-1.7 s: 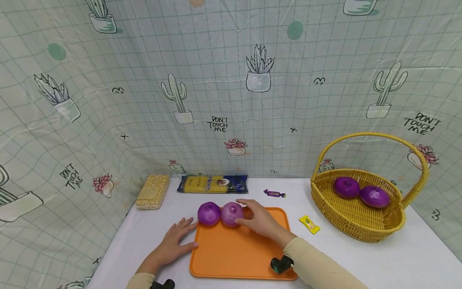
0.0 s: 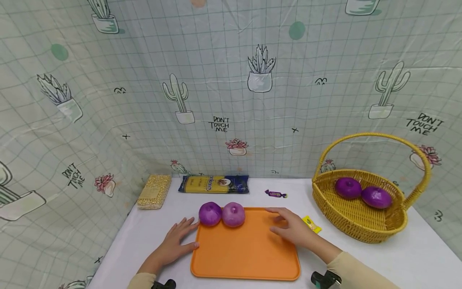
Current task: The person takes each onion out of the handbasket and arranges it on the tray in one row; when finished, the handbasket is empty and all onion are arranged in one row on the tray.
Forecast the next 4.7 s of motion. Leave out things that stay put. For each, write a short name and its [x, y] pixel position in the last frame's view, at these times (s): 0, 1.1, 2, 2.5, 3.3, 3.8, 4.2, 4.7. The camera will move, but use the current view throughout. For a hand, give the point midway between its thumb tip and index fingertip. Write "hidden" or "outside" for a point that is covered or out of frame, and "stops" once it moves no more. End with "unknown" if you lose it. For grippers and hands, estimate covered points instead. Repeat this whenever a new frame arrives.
right hand: [269, 217] [295, 212] [328, 196] [342, 189] [350, 180] [351, 175] [351, 176] [344, 182]

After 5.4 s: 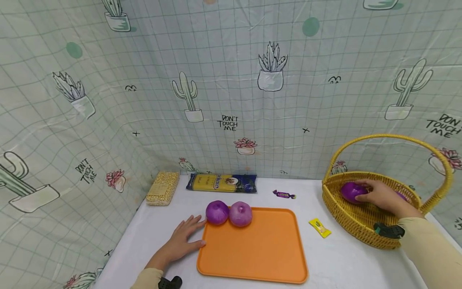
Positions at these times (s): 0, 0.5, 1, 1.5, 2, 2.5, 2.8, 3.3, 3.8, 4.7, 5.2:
dark purple onion: [354, 192] [353, 194] [352, 195] [352, 196] [351, 198] [351, 202] [353, 204] [355, 206] [356, 207] [355, 206] [347, 209]
right hand: [354, 189] [351, 190] [349, 192] [349, 192] [348, 194] [349, 197] [350, 199] [352, 200] [354, 201] [354, 200] [345, 204]

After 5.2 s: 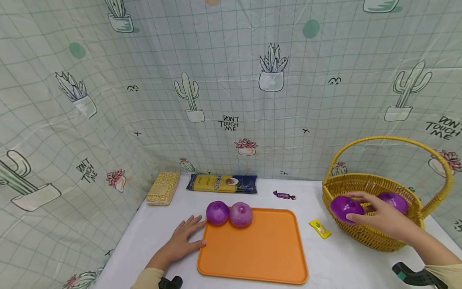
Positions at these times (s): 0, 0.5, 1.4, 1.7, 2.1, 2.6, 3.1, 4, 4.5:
dark purple onion: [347, 210] [341, 213] [326, 218] [320, 221] [308, 223] [294, 224] [284, 224] [272, 218] [266, 214]
right hand: [346, 204] [340, 208] [324, 214] [318, 216] [307, 219] [293, 219] [282, 219] [270, 214] [264, 210]

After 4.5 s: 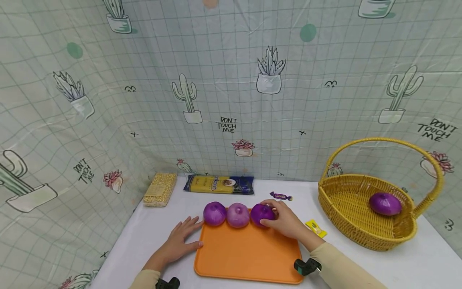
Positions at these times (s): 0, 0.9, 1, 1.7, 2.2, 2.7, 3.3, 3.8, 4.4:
right hand: [262, 211] [262, 210] [262, 210] [268, 210] [275, 214] [281, 215] [295, 216] [313, 214] [338, 205]

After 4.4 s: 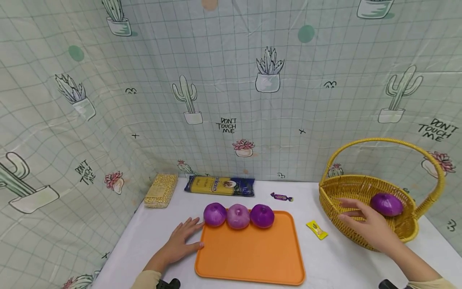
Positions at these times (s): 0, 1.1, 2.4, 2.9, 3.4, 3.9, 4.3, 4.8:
large purple onion: [387, 205] [387, 205] [381, 202] [375, 204] [375, 204] [374, 205] [374, 204] [371, 208]
right hand: [338, 206] [373, 198] [375, 196] [371, 201] [371, 202] [372, 202] [371, 201] [367, 203]

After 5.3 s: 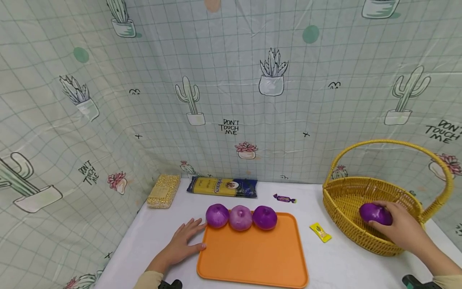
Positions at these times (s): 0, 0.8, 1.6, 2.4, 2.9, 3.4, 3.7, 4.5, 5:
large purple onion: [375, 214] [369, 217] [353, 222] [331, 228] [316, 228] [300, 226] [295, 222] [289, 221] [288, 220]
right hand: [371, 210] [363, 212] [345, 219] [325, 226] [313, 226] [298, 223] [294, 220] [288, 217] [286, 217]

